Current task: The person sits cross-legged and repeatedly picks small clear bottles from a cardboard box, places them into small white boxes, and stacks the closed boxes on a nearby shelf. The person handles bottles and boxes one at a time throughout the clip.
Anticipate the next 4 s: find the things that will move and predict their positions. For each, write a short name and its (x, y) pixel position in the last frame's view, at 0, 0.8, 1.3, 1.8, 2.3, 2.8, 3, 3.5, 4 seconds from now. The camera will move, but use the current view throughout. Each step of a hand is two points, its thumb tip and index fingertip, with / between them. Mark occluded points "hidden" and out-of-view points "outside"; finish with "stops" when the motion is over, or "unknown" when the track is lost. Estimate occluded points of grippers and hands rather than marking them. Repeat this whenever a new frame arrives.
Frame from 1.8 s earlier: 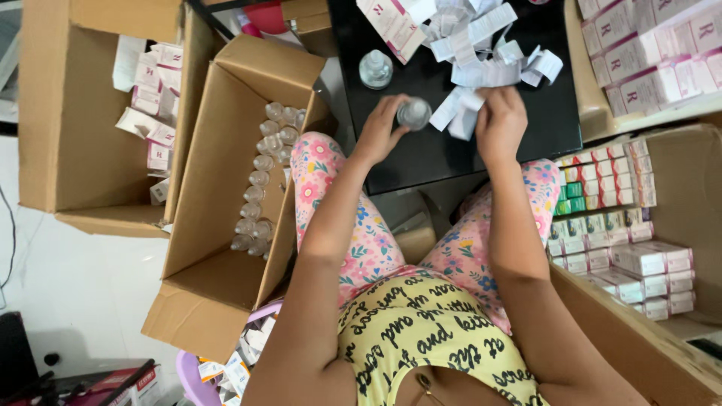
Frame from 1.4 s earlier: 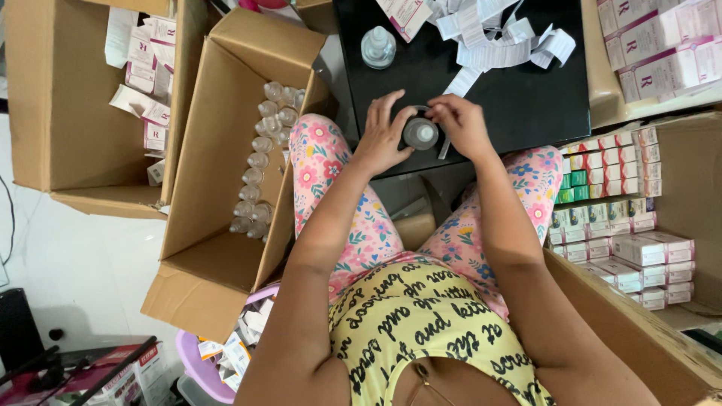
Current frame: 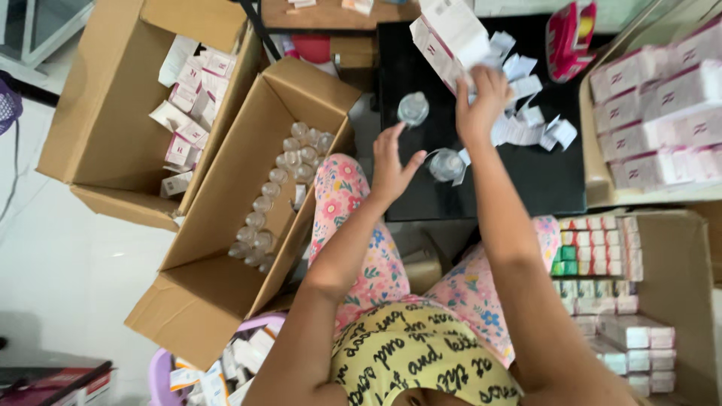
small clear bottle: (444, 165) (444, 165) (444, 165) (444, 165) (444, 165) (444, 165) (444, 165) (443, 167) (443, 183)
white and pink medicine box: (450, 41) (481, 175) (478, 183) (473, 185) (489, 141) (476, 155) (397, 130) (402, 134) (426, 144)
folded paper leaflet: (461, 167) (461, 167) (461, 167) (461, 167) (461, 167) (461, 167) (461, 167) (447, 138) (438, 166)
left hand: (423, 153)/(400, 122) (463, 206)/(449, 150) (466, 216)/(472, 163) (473, 217)/(463, 157) (472, 216)/(459, 173) (442, 198)/(437, 185) (395, 172)/(390, 160) (397, 168)/(395, 160) (414, 174)/(420, 161)
right hand: (460, 86)/(471, 76) (484, 198)/(503, 167) (474, 188)/(485, 175) (460, 203)/(472, 184) (517, 171)/(518, 145) (485, 175)/(465, 164) (475, 168)/(495, 148) (429, 185)/(443, 156) (442, 202)/(436, 172)

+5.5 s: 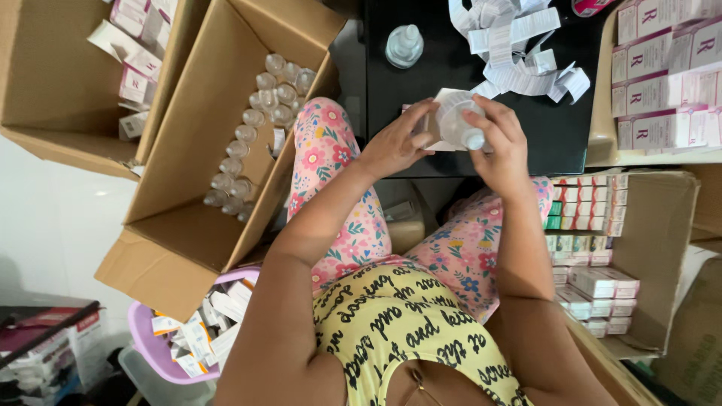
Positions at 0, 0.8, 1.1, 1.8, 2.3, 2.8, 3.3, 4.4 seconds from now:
small clear bottle: (460, 125) (432, 142) (426, 142) (425, 140) (426, 133) (419, 133) (422, 133) hidden
folded paper leaflet: (450, 107) (408, 121) hidden hidden hidden hidden hidden hidden
left hand: (433, 149)/(432, 129) (430, 151)/(431, 117) stops
right hand: (471, 139)/(466, 113) (460, 149)/(438, 130) (441, 163)/(433, 119) (433, 157)/(433, 115) (440, 143)/(438, 116) (444, 153)/(443, 141) (432, 169)/(432, 149) (489, 134)/(499, 126)

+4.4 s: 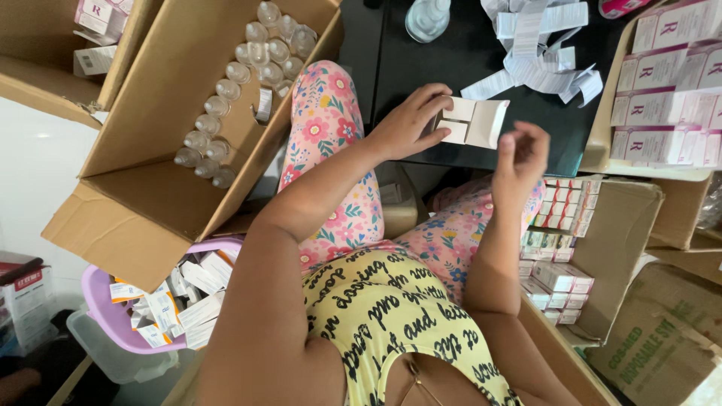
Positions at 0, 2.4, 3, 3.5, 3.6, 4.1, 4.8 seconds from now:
left hand: (447, 139)/(449, 104) (436, 143)/(439, 102) (425, 122)/(429, 90) (330, 45)/(322, 30) (299, 44)/(292, 30) (216, 65)/(205, 63) (272, 76)/(268, 66)
right hand: (504, 134)/(515, 128) (678, 129)/outside (431, 132)/(448, 105) (360, 90)/(365, 68) (302, 50)/(305, 26) (226, 29)/outside (218, 51)/(217, 33)

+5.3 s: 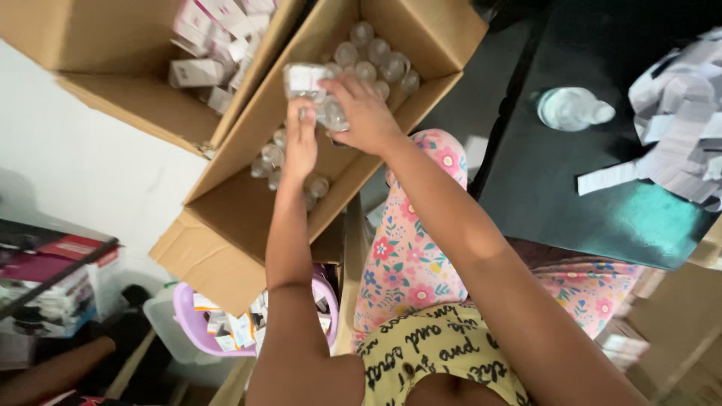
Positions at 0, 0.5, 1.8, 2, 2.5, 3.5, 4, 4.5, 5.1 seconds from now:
small clear bottle: (305, 82) (471, 147) (534, 178) (538, 176) (535, 161) (535, 161) (525, 138) (500, 130) (500, 130)
small clear bottle: (333, 113) (559, 146) (549, 202) (550, 193) (558, 170) (558, 170) (558, 170) (558, 170) (562, 194)
folded paper leaflet: hidden hidden hidden hidden hidden (693, 193) (673, 202) (635, 237) (561, 187)
left hand: (310, 111)/(312, 106) (479, 197)/(475, 159) (542, 212)/(574, 185) (544, 217)/(577, 184) (534, 188)/(577, 157) (535, 141)/(574, 84) (554, 181)/(567, 139) (590, 260)/(607, 256) (560, 232)/(576, 214)
right hand: (334, 135)/(324, 86) (551, 176)/(607, 163) (561, 247)/(592, 217) (563, 233)/(594, 208) (597, 225)/(640, 202) (620, 194)/(654, 179) (640, 203)/(645, 206) (639, 252)/(649, 242) (595, 214)/(600, 210)

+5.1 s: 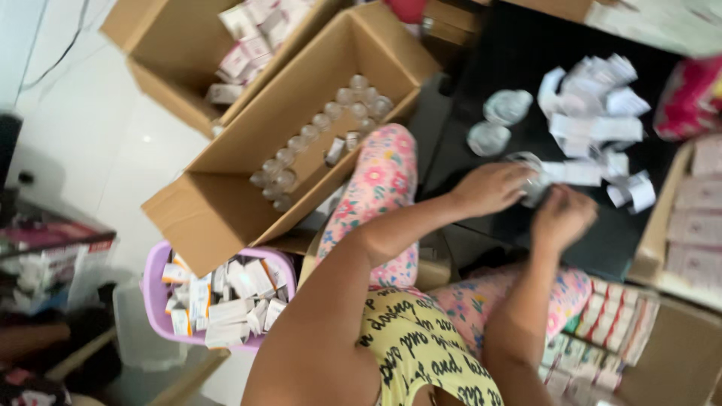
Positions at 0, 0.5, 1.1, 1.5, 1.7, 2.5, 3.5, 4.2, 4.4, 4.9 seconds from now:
small clear bottle: (532, 184) (488, 144) stops
folded paper leaflet: (527, 165) (510, 150) stops
white and pink medicine box: hidden hidden hidden hidden hidden hidden outside (506, 24) (497, 45) (477, 64)
white and pink medicine box: hidden hidden hidden hidden hidden hidden (410, 5) (482, 94) (485, 120) (655, 142)
white and pink medicine box: hidden hidden hidden (242, 26) (250, 4) (254, 8) (614, 58) (604, 114) stops
left hand: (523, 191)/(534, 171) (306, 36)/(297, 28) (269, 60)/(247, 51) (257, 41)/(241, 25) (248, 21)/(243, 15) (288, 73)/(280, 57) outside (448, 68)/(457, 18) (443, 68)/(450, 32) (442, 77)/(442, 45)
right hand: (557, 191)/(561, 189) (411, 102)/(411, 91) (260, 47)/(277, 47) (263, 47)/(265, 23) (254, 33)/outside (259, 25)/outside (580, 73)/(653, 75) (502, 132)/(550, 107) (490, 140)/(530, 123) (631, 169)/(661, 193)

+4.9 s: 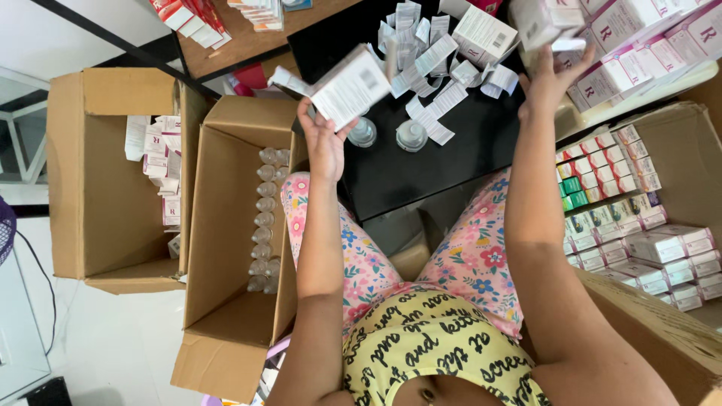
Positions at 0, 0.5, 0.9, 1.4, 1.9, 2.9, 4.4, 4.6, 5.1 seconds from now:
small clear bottle: (411, 135) (411, 135) (411, 135) (411, 135) (411, 135) (411, 135) (455, 122) (475, 128) (435, 145)
folded paper leaflet: (435, 129) (435, 129) (435, 129) (435, 129) (435, 129) (435, 129) (437, 117) (438, 122) (407, 151)
white and pink medicine box: (350, 88) (399, 113) (384, 134) (378, 142) (378, 146) (354, 149) (377, 161) (375, 153) (376, 160)
white and pink medicine box: (546, 19) (519, 45) stops
left hand: (331, 120)/(311, 96) (390, 156)/(347, 110) (389, 175)/(337, 125) (338, 149)/(364, 131) (342, 154)/(372, 136) (368, 180)/(341, 157) (406, 199)/(362, 162) (430, 200)/(394, 143) (412, 158)/(409, 129)
right hand: (548, 54)/(591, 51) (433, 146)/(461, 99) (390, 175)/(408, 124) (407, 182)/(420, 135) (413, 166)/(412, 158) (447, 134)/(453, 118) (437, 136)/(460, 106) (454, 146)/(477, 110) (424, 179)/(437, 123)

